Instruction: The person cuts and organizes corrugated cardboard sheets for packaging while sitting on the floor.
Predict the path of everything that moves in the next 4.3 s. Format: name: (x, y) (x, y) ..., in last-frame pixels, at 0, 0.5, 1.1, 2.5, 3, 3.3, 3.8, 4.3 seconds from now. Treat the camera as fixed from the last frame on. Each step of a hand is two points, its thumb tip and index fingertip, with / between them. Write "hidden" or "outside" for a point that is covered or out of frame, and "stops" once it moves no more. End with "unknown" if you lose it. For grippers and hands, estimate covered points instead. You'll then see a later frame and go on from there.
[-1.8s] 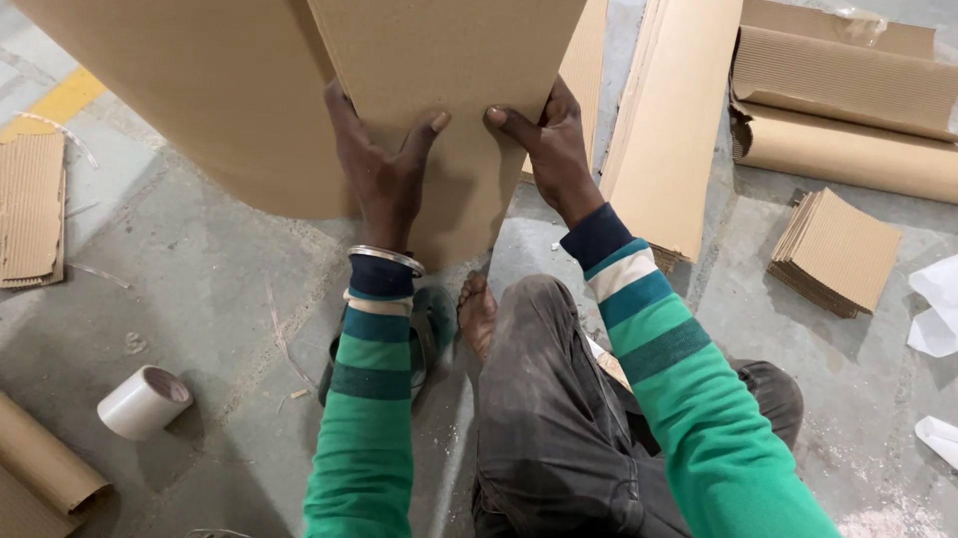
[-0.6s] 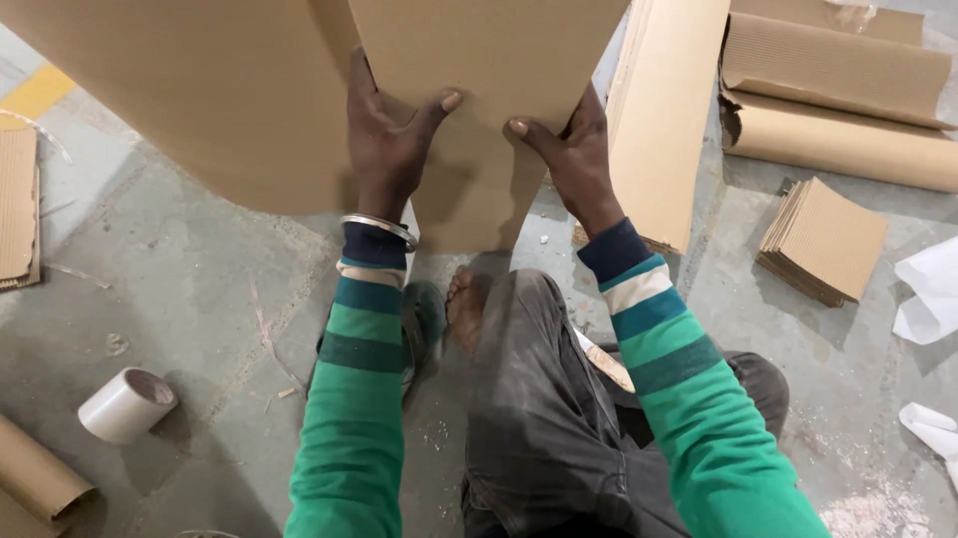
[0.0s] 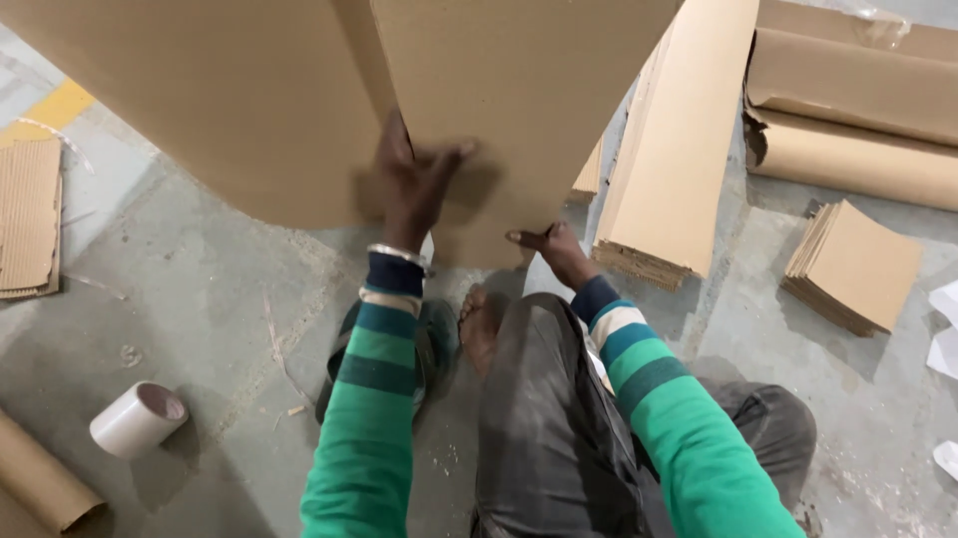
bundle of long cardboard strips: (509, 75) (528, 56) (529, 50) (633, 221) (494, 264) (485, 268) (458, 266) (445, 269)
left hand: (469, 142)/(434, 108) (469, 227)/(456, 207) (472, 229)/(461, 209) (634, 224)/(636, 188) (547, 275)/(549, 257) (550, 274)/(549, 262) (590, 287)/(584, 272) (587, 291)/(585, 278)
right hand: (510, 238)/(510, 226) (510, 248)/(510, 231) (508, 245)/(510, 229) (600, 294)/(593, 274) (653, 290)/(656, 251) (641, 295)/(639, 269) (606, 295)/(603, 263) (625, 344)/(632, 332)

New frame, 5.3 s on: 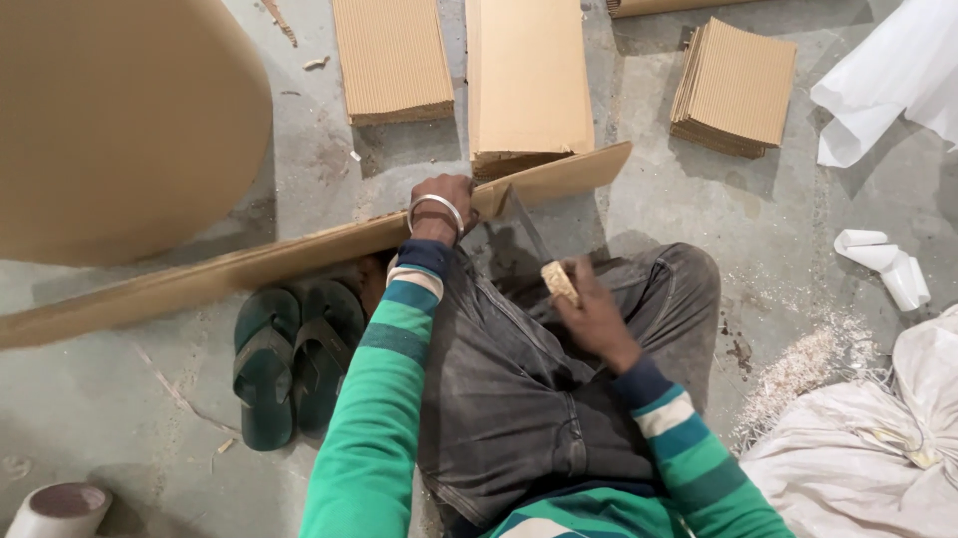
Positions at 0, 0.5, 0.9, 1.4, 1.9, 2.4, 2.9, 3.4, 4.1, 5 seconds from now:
wooden-handled knife: (543, 257) (528, 242) (506, 215) (504, 212) (503, 210) (506, 220) (504, 221) stops
right hand: (552, 293)/(561, 273) (532, 269)/(545, 252) (513, 250)/(519, 224) (511, 248)/(515, 227) (510, 247)/(515, 227) (512, 264)/(527, 234) (508, 249)/(517, 233) (506, 253)/(515, 228) (513, 268)/(519, 241) (505, 253)/(511, 239)

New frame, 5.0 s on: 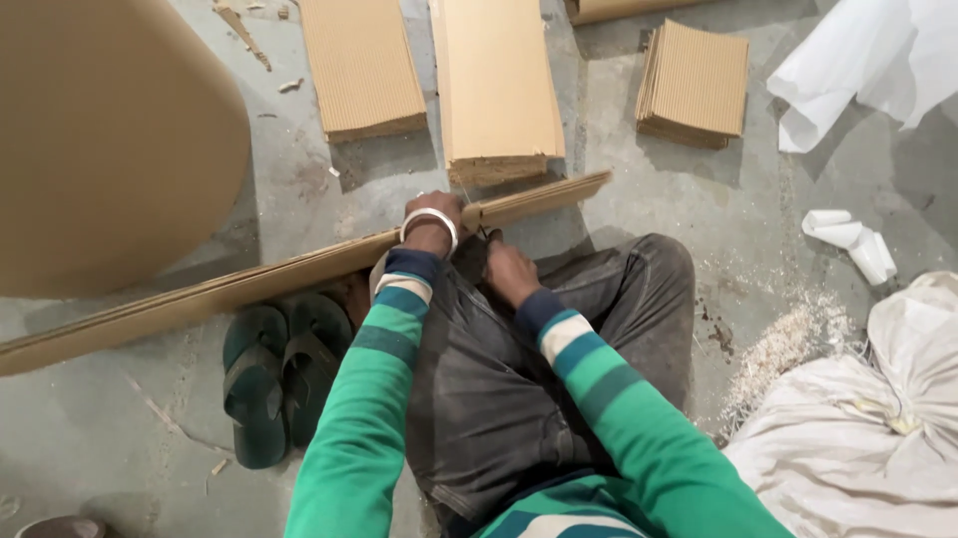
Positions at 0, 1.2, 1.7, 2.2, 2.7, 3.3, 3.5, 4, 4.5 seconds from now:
bundle of long cardboard strips: (292, 275) (297, 261) (298, 262) (290, 258) (294, 262) (298, 260) (302, 264) (311, 267) (327, 270)
wooden-handled knife: (484, 230) (490, 244) (493, 251) (492, 241) (500, 269) stops
left hand: (464, 229)/(456, 217) (468, 230)/(460, 222) (479, 236)/(465, 224) (477, 235)/(464, 219) (478, 245)/(466, 215) (464, 219)/(454, 194) (467, 237)/(451, 199) (469, 234)/(451, 201) (469, 227)/(456, 213)
right hand: (494, 257)/(498, 243) (496, 278)/(501, 257) (502, 281)/(506, 264) (495, 276)/(501, 269) (484, 218)/(477, 195) (469, 212)/(468, 208) (467, 215)/(462, 214) (470, 218)/(469, 216) (474, 219)/(475, 219)

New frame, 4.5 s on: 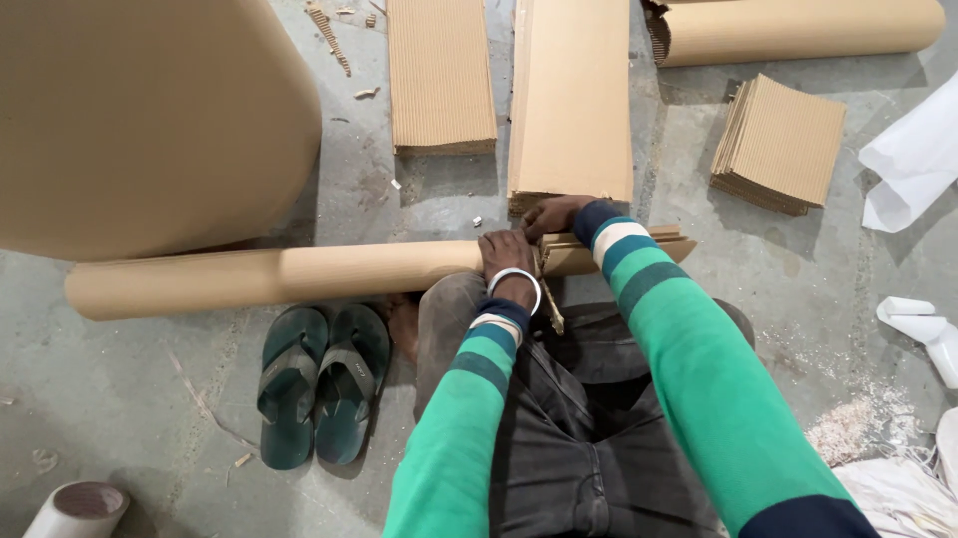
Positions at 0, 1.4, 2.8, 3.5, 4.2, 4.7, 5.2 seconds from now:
left hand: (520, 247)/(508, 231) (526, 259)/(517, 250) (535, 277)/(522, 256) (534, 260)/(526, 249) (537, 254)/(525, 241) (530, 254)/(521, 244) (534, 262)/(523, 248)
right hand: (524, 239)/(524, 238) (564, 326)/(567, 295) (557, 329)/(566, 306) (562, 325)/(569, 312) (557, 323)/(566, 307) (544, 284)/(546, 279) (559, 328)/(564, 305)

